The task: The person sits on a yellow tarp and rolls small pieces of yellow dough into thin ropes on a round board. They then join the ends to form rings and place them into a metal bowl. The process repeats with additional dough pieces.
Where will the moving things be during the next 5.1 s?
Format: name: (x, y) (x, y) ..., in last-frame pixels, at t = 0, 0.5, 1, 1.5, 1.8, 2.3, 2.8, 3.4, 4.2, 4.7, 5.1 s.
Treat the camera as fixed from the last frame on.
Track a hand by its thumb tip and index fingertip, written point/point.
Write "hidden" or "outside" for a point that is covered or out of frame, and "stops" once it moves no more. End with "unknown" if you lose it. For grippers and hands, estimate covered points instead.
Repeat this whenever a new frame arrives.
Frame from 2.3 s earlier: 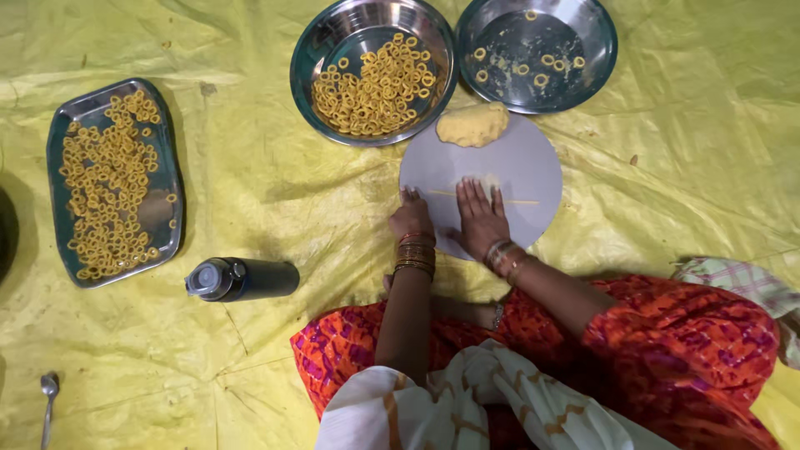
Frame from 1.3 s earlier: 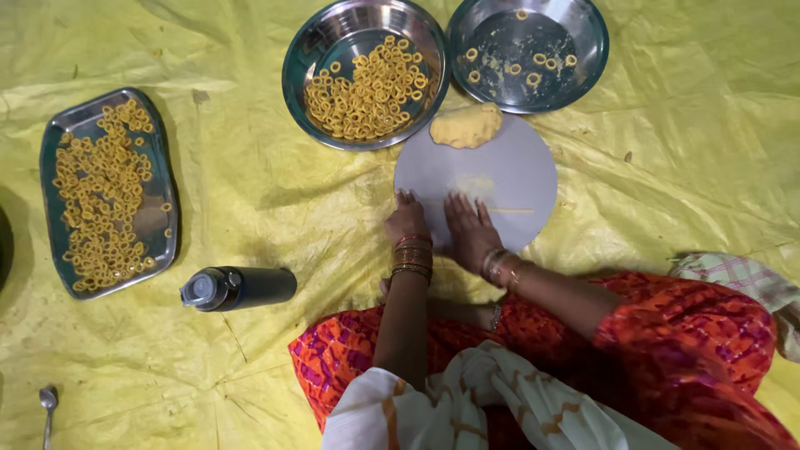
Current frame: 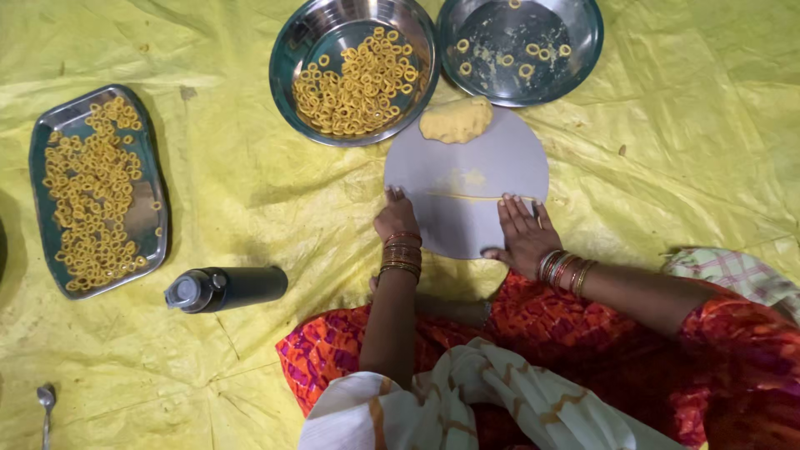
thin yellow dough rope: (475, 198) (478, 195) (487, 175) (492, 176) (497, 174) (500, 171) (500, 170) (491, 182) (487, 187) (484, 182) (483, 180)
right hand: (484, 246)/(501, 198) (486, 241)/(504, 193) (502, 207)/(527, 162) (508, 212)/(534, 167) (511, 204)/(539, 161) (517, 192)/(550, 149) (517, 197)/(547, 154) (500, 216)/(526, 173) (443, 216)/(457, 167) (436, 215)/(455, 165) (433, 210)/(449, 163)

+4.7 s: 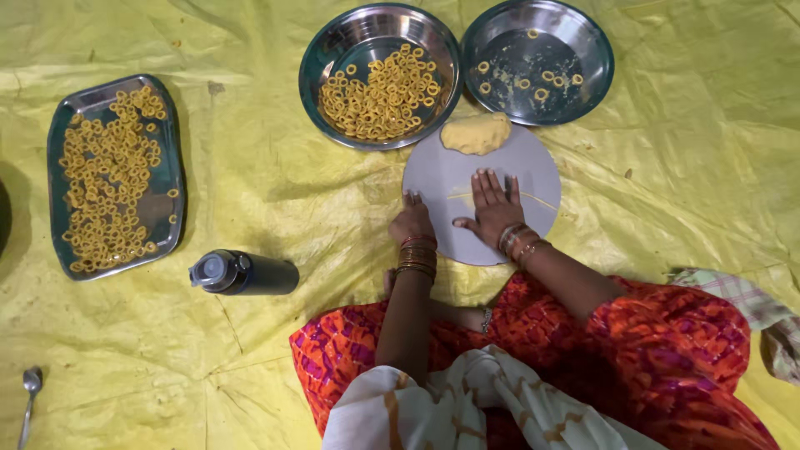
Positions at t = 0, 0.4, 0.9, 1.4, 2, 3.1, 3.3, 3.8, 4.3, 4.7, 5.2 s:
thin yellow dough rope: (502, 193) (502, 191) (499, 192) (498, 194) (501, 191) (475, 206) (472, 205) (474, 200) (468, 198) (465, 197) (463, 194)
left hand: (415, 210)/(415, 191) (418, 215)/(414, 193) (419, 213)/(416, 192) (420, 214)/(418, 193) (447, 232)/(420, 197) (441, 208)/(446, 201) (439, 209)/(442, 204) (449, 195)/(447, 186) (449, 190)/(454, 183) (455, 189)/(453, 182) (457, 198)/(456, 185)
right hand: (455, 221)/(475, 176) (452, 216)/(470, 173) (448, 220)/(466, 177) (447, 226)/(464, 183) (441, 228)/(442, 185) (481, 208)/(481, 184) (473, 204)/(476, 181) (469, 207)/(468, 195) (471, 202)/(469, 195) (474, 204)/(466, 197) (477, 198)/(470, 189)

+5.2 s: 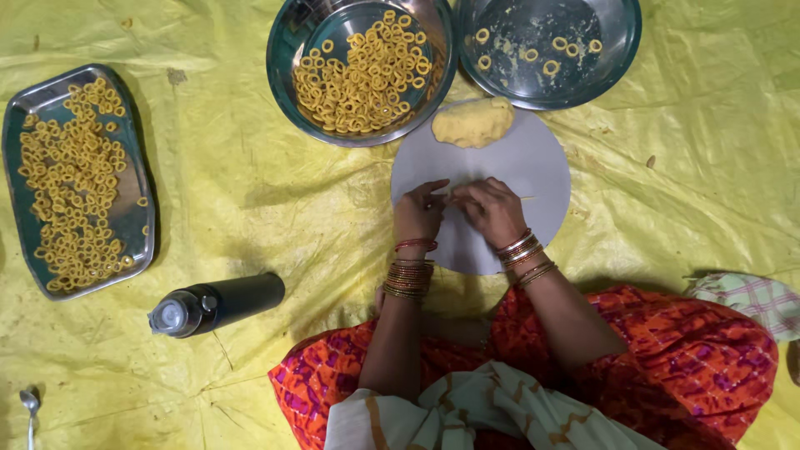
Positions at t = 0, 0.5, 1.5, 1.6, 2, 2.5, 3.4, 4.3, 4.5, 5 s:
thin yellow dough rope: (452, 196) (450, 201) (445, 204) (446, 206) (456, 208) (470, 209) (454, 193) (448, 201) (447, 201) (465, 194)
small yellow dough ring: hidden hidden (456, 200) (457, 201) (473, 205) (485, 33) stops
left hand: (446, 199)/(446, 183) (451, 206)/(447, 182) (445, 203)/(448, 181) (444, 205)/(448, 180) (446, 193)/(448, 181) (436, 203)/(440, 205) (438, 188)/(443, 180) (446, 205)/(450, 178) (446, 202)/(448, 177) (442, 192)/(439, 173)
right hand: (467, 203)/(459, 193) (464, 205)/(457, 193) (471, 195)/(457, 188) (469, 195)/(457, 194) (481, 191)/(472, 190) (487, 178)/(479, 162) (462, 201)/(462, 190) (463, 203)/(457, 195) (465, 201)/(458, 192) (471, 189)/(467, 175)

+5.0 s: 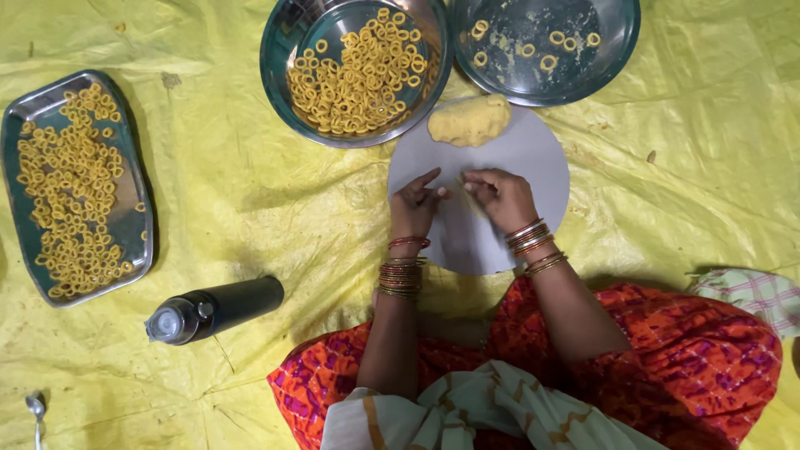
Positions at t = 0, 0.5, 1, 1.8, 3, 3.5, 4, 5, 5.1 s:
thin yellow dough rope: (465, 191) (469, 200) (469, 200) (468, 192) (467, 193) (460, 175) (445, 189) stops
small yellow dough ring: (445, 193) (453, 195) (562, 33) stops
left hand: (442, 190)/(439, 171) (446, 198)/(446, 169) (436, 190)/(436, 174) (443, 203)/(450, 180) (453, 204)/(453, 190) (443, 196)/(445, 186) (437, 194)/(438, 176) (443, 195)/(443, 168) (440, 188)/(438, 167)
right hand: (472, 186)/(467, 173) (467, 196)/(459, 195) (486, 178)/(485, 176) (471, 204)/(477, 199) (476, 189)/(473, 190) (482, 182)/(476, 164) (461, 201)/(453, 193) (478, 183)/(471, 174) (477, 184)/(473, 176)

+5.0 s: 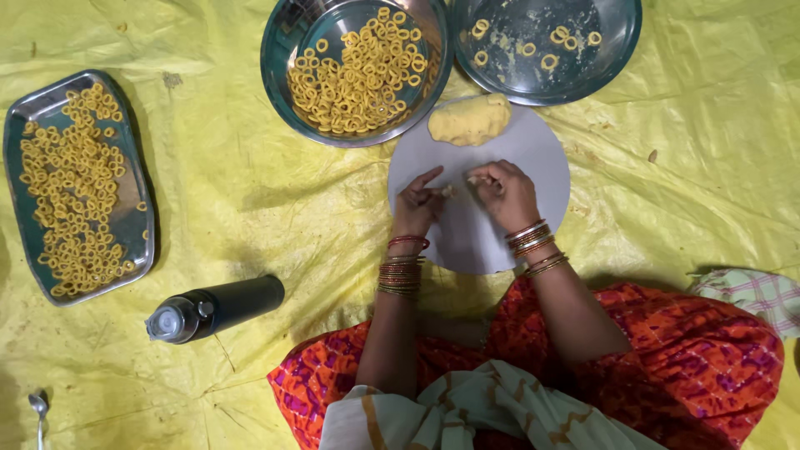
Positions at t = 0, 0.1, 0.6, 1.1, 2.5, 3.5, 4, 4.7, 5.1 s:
large yellow dough lump: (470, 120) (470, 120) (470, 120) (470, 120) (470, 120) (482, 187) (488, 188) (488, 180) (482, 187)
thin yellow dough rope: (449, 190) (449, 189) (454, 195) (452, 195) hidden (488, 47) stops
left hand: (442, 196)/(443, 169) (439, 188)/(437, 167) (447, 197)/(443, 172) (445, 196)/(441, 169) (446, 190)/(438, 178) (437, 193)/(439, 162) (482, 234)/(481, 175) (476, 197)/(486, 168) (466, 174)/(483, 161)
right hand: (478, 183)/(471, 174) (477, 185)/(473, 177) (471, 188)/(465, 183) (467, 201)/(463, 195) (461, 81)/(492, 23) (479, 237)/(474, 206) (498, 220)/(508, 171) (489, 204)/(505, 179) (489, 211)/(496, 193)

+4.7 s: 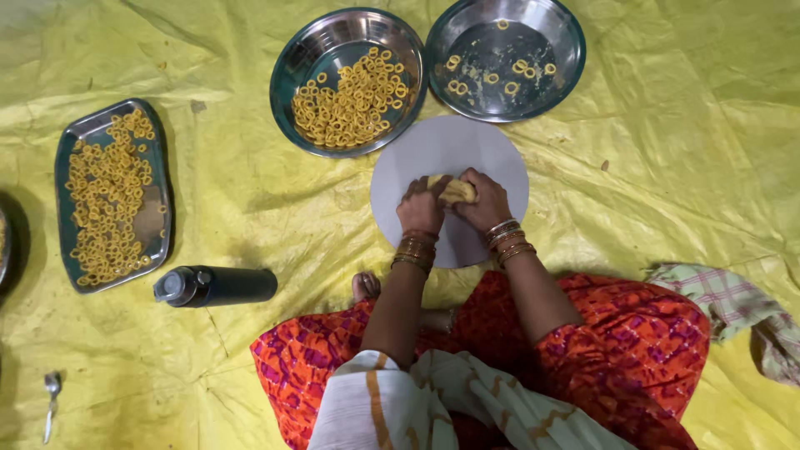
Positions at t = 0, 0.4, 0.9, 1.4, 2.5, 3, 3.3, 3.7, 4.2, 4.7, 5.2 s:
large yellow dough lump: (454, 190) (449, 196) (452, 190) (438, 189) (426, 191) (435, 158) (468, 145) (454, 191) (435, 197) (409, 187) (415, 197)
small yellow dough piece: hidden hidden (505, 190) (495, 192) (486, 183) stops
left hand: (442, 203)/(449, 176) (435, 185)/(450, 175) (442, 186)/(444, 157) (407, 243)/(383, 194) (394, 212)/(392, 200) (393, 212)/(388, 193) (400, 209)/(395, 193) (399, 215)/(397, 203) (394, 210)/(393, 202) (415, 245)/(394, 197) (404, 215)/(401, 197)
right hand: (451, 205)/(463, 184) (450, 212)/(455, 194) (494, 202)/(502, 184) (490, 190)/(504, 193) (421, 194)/(422, 175) (413, 148)/(430, 150) (482, 112)/(464, 114) (444, 162)/(440, 167) (416, 215)/(416, 180) (394, 181)/(404, 178) (401, 193)/(404, 178)

